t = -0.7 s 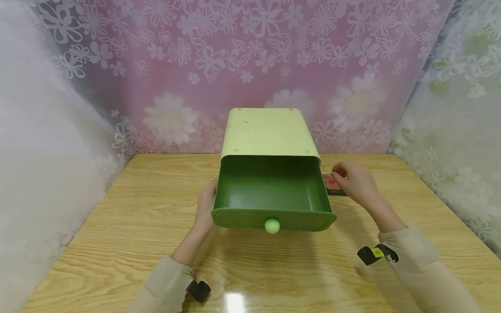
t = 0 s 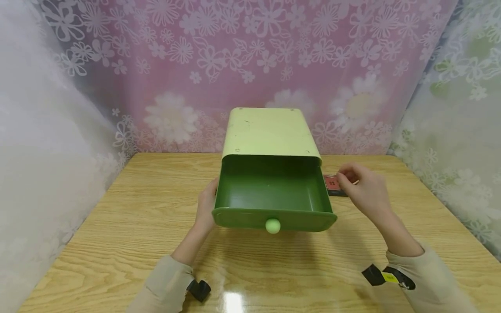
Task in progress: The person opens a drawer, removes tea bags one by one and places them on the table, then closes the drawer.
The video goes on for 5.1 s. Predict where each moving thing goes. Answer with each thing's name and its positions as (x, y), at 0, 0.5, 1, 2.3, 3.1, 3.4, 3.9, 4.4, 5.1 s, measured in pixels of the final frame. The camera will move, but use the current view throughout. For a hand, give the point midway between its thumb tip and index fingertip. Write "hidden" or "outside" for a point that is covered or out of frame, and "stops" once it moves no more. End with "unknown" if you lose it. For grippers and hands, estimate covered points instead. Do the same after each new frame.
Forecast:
green drawer with round knob: (273, 197) (273, 197) (273, 197) (274, 196) (275, 192) (275, 191) (275, 188) (274, 185) (274, 182)
right hand: (342, 175) (344, 178) (332, 200) (273, 228) (275, 217) (275, 216) (276, 210) (275, 204) (276, 198)

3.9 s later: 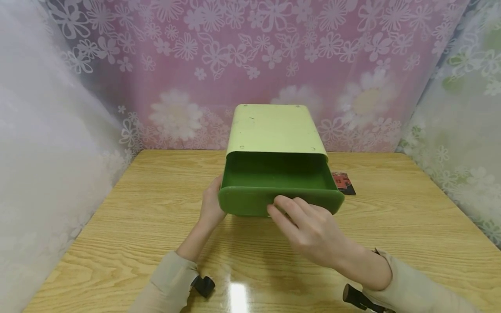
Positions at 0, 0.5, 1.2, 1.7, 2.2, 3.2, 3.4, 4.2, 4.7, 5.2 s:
green drawer with round knob: (279, 186) (279, 183) (279, 180) (279, 178) (279, 176) (279, 172) (278, 170) (277, 166) stops
right hand: (280, 209) (279, 203) (281, 196) (281, 192) (280, 187) (279, 180) (279, 179) (279, 172) stops

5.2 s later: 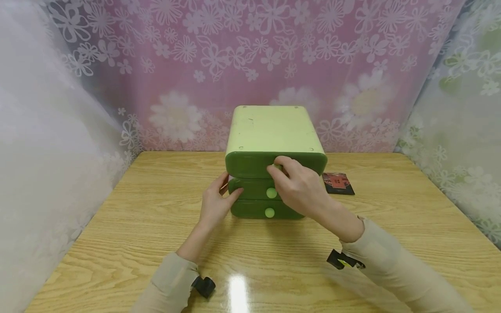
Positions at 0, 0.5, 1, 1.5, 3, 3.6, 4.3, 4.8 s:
green drawer with round knob: (272, 190) (272, 190) (274, 190) (274, 190) (270, 196) (268, 198) (267, 203) (268, 205)
right hand: (277, 171) (280, 195) (273, 196) (272, 193) (271, 206) (272, 210) (273, 219) (272, 228)

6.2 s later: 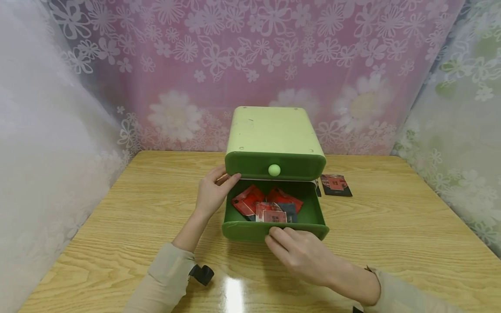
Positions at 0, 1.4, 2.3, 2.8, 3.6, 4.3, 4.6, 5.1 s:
red and black tea bag: (276, 213) (276, 213) (276, 213) (276, 213) (278, 223) stops
right hand: (274, 240) (277, 247) (276, 255) (284, 253) (293, 214) (290, 217) (292, 216) (294, 218)

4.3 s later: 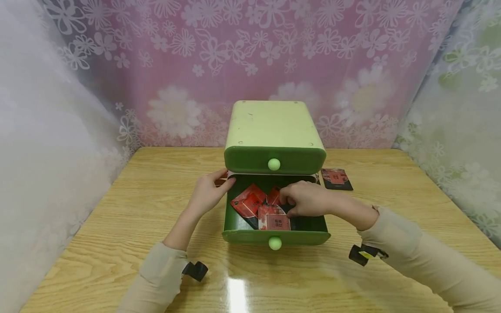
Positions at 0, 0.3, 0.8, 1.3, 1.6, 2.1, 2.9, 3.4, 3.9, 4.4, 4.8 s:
red and black tea bag: (276, 218) (276, 219) (279, 219) (285, 204) (299, 191) (345, 173) (369, 176) (366, 179) stops
right hand: (290, 212) (292, 211) (294, 214) (303, 197) (318, 188) (361, 175) (381, 181) (383, 182) unknown

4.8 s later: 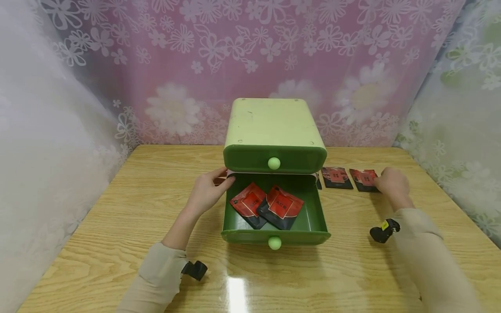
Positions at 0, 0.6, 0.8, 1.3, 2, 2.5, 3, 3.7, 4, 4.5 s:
red and black tea bag: (280, 208) (280, 208) (280, 208) (280, 208) (280, 208) (280, 208) (279, 209) (286, 212) stops
right hand: (384, 183) (368, 177) (361, 180) (333, 191) (295, 203) (281, 206) (282, 206) (289, 203) (290, 200) (295, 205)

